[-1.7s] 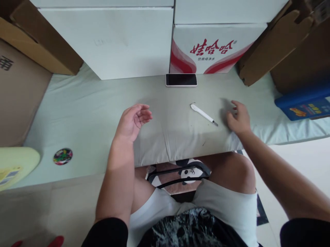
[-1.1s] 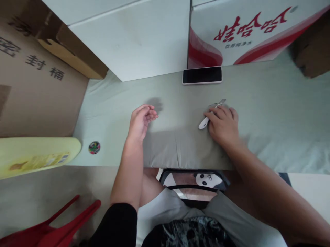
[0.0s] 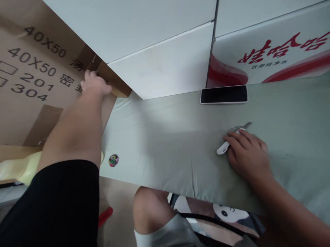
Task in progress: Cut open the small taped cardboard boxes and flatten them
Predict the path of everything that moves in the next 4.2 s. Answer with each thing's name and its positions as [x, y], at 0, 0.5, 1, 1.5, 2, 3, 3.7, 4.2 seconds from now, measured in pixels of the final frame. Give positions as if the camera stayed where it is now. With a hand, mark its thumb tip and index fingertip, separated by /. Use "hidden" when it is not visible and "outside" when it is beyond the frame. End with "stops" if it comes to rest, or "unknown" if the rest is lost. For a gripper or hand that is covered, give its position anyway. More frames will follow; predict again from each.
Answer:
white utility knife: [233, 139] [236, 141] [239, 139] [248, 152] [299, 182] [280, 153] [278, 141] [263, 151]
small taped cardboard box: [111, 80] [117, 94] [187, 149] [180, 130] [199, 151] [203, 141] [202, 134] [191, 108]
left hand: [120, 86]/[114, 76] [121, 90]/[121, 88] [195, 126]/[209, 110] [141, 122]/[148, 119] [171, 172]/[174, 159] [180, 140]/[161, 112] [186, 155]/[177, 124] unknown
right hand: [231, 144]/[225, 139] [229, 143]/[225, 138] [232, 138]/[226, 134] [238, 141]/[236, 136] [257, 149]/[245, 131] [239, 142]/[250, 109] [253, 135]/[245, 108] [244, 143]/[231, 114]

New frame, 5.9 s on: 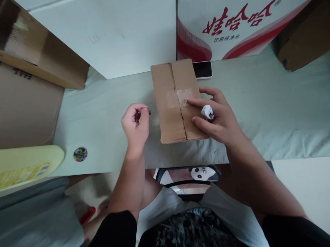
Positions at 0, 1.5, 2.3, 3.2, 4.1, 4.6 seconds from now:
white utility knife: [208, 113] [252, 124] [247, 134] [241, 141] [236, 150] [246, 150]
small taped cardboard box: [179, 101] [196, 120] [193, 119] [191, 118] [191, 118] [193, 120]
left hand: [147, 108]/[149, 112] [189, 137]/[190, 131] [189, 138]/[200, 121] [188, 140]/[194, 125] stops
right hand: [192, 119]/[187, 103] [225, 106]/[230, 124] [208, 119]/[204, 109] [206, 127]/[204, 124] [208, 132]/[205, 131] [211, 132]/[206, 128]

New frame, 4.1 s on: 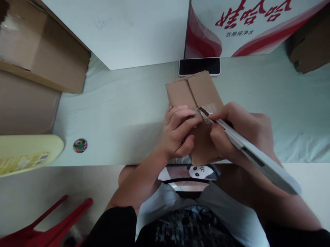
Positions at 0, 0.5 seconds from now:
white utility knife: [246, 149] [257, 150]

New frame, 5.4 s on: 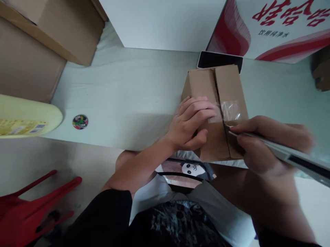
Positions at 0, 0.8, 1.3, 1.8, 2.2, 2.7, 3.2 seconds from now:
white utility knife: hidden hidden [243, 107] [228, 104] [221, 106] hidden hidden
small taped cardboard box: [218, 112] [218, 111] [215, 112] [192, 113] [189, 112] [186, 94] [185, 76]
left hand: [206, 133]/[215, 118] [204, 133]/[214, 118] [196, 123]/[201, 121] [180, 96]/[172, 89] [185, 108]/[168, 96] [144, 79]/[148, 75] [139, 77]/[146, 79]

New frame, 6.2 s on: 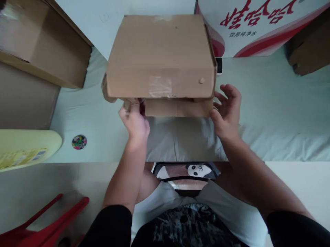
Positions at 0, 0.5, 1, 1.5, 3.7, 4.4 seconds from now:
small taped cardboard box: [162, 65] [188, 62] [164, 85] [180, 66] [309, 44] [309, 44]
left hand: [137, 92]/[136, 98] [160, 98]/[156, 105] unknown
right hand: [208, 113]/[223, 89] [217, 105]/[231, 88] [230, 96]/[227, 90] [224, 102]/[225, 96] [293, 82]/[317, 72] [84, 103]/[69, 98]

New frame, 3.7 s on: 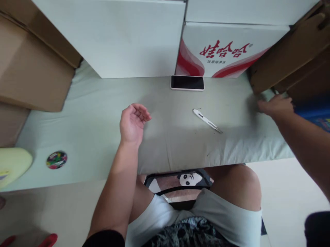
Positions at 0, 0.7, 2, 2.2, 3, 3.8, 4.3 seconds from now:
small taped cardboard box: [32, 72] [32, 72] [144, 128] [136, 126] [152, 119] [158, 121] [152, 116]
left hand: [130, 102]/[139, 111] outside [111, 111]/[94, 93] [97, 107]/[62, 84] [75, 99]/[84, 90] [120, 109]/[129, 102] [85, 105]/[102, 104]
right hand: [256, 98]/[269, 91] [72, 116]/[52, 112] [173, 181]/[165, 175] [181, 164]/[175, 159] [185, 141]/[171, 136] [184, 137]/[174, 122] [182, 143]/[178, 109]

